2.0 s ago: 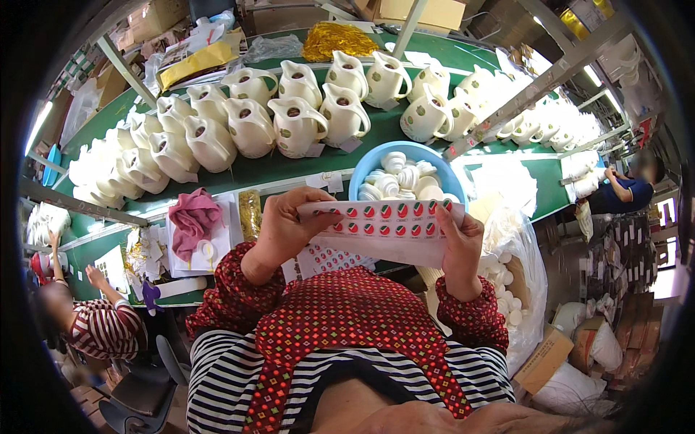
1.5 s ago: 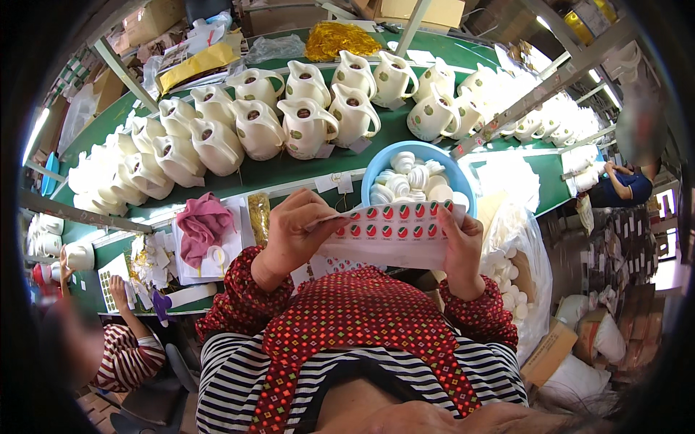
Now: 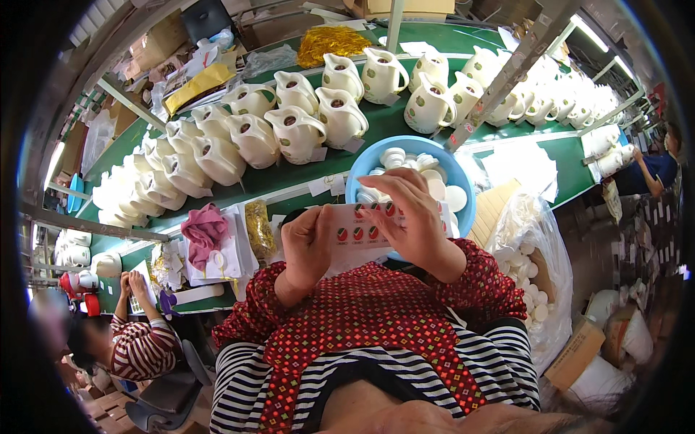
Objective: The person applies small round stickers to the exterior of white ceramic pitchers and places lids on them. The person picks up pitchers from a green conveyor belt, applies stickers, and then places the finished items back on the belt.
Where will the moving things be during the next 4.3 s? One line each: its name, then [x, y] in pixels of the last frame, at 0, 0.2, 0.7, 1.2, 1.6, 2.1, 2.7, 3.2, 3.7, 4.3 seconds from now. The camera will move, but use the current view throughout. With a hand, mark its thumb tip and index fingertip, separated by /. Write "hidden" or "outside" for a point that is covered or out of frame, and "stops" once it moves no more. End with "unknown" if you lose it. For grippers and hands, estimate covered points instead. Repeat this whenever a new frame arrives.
sheet of round red and green stickers: [371, 232] [374, 233] [394, 217] [412, 204] [423, 199] stops
white pitcher with green motif: [381, 76] [381, 76] [381, 76] [381, 76] [383, 77] [398, 68] [374, 228] [369, 231] [381, 150] [397, 80]
small round red and green sticker: hidden hidden hidden hidden hidden hidden [390, 233] [374, 245] [402, 185] hidden
left hand: [329, 207]/[331, 224] [334, 205]/[336, 221] [339, 196]/[343, 210] [377, 190]/[368, 180] [383, 82]/[377, 61] [387, 63]/[384, 49] [382, 172]/[391, 182] [376, 172]/[386, 184] [371, 96]/[375, 96] [400, 76]/[396, 66]
right hand: [369, 212]/[364, 182] [372, 216]/[361, 190] [392, 203]/[394, 168] [435, 196]/[460, 155] [445, 196]/[473, 160] [465, 192]/[494, 159] [393, 242]/[406, 173] [376, 257]/[385, 194] [409, 235]/[463, 161] [435, 217]/[471, 174]

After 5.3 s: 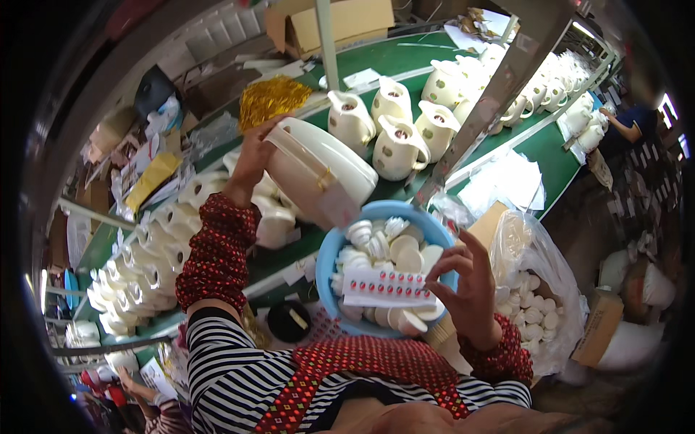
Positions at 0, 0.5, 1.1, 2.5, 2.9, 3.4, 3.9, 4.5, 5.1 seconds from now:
white pitcher with green motif: [317, 171] [349, 326] [349, 331] [360, 158] stops
white pitcher with green motif: [273, 224] [273, 224] [273, 224] [316, 192] [293, 190] [320, 339] [327, 347] [316, 314] [306, 133]
small round red and green sticker: hidden hidden hidden hidden hidden [336, 371] [337, 383] [337, 352] hidden
left hand: [288, 136]/[292, 120] [346, 278]/[363, 275] [348, 283]/[363, 279] [315, 185]/[316, 169] [257, 175]/[258, 162] [309, 287]/[327, 286] [332, 296]/[345, 290] [309, 272]/[318, 261] [303, 124]/[307, 115]
right hand: [423, 289]/[452, 233] [363, 371]/[352, 345] [353, 364]/[368, 310] [422, 303]/[427, 296] [415, 317]/[421, 307] [340, 380]/[342, 371] [340, 389]/[339, 379] [343, 369]/[350, 297] [414, 304]/[427, 276]

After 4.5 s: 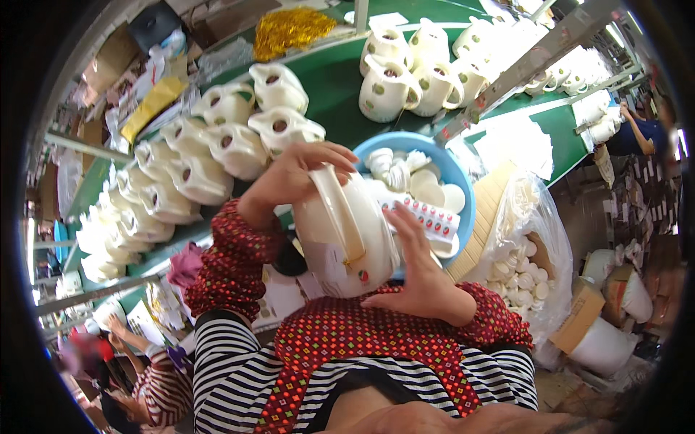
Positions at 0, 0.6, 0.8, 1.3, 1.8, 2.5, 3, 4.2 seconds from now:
sheet of round red and green stickers: [418, 217] [419, 213] [417, 215] [396, 227] [391, 255] [366, 291] [367, 294] [378, 272]
white pitcher with green motif: [345, 230] [331, 59] [343, 58] stops
left hand: [342, 182]/[353, 171] [331, 49]/[337, 41] [344, 62]/[354, 45] [393, 217]/[398, 206] [383, 227]/[380, 230] [362, 276]/[369, 272] [354, 284]/[368, 277] [349, 275]/[350, 237]
right hand: [367, 298]/[387, 211] [440, 234]/[454, 208] [443, 227]/[452, 208] [407, 220]/[408, 207] [406, 251]/[404, 239] [386, 278]/[376, 273] [387, 279]/[381, 268] [383, 267]/[390, 265]

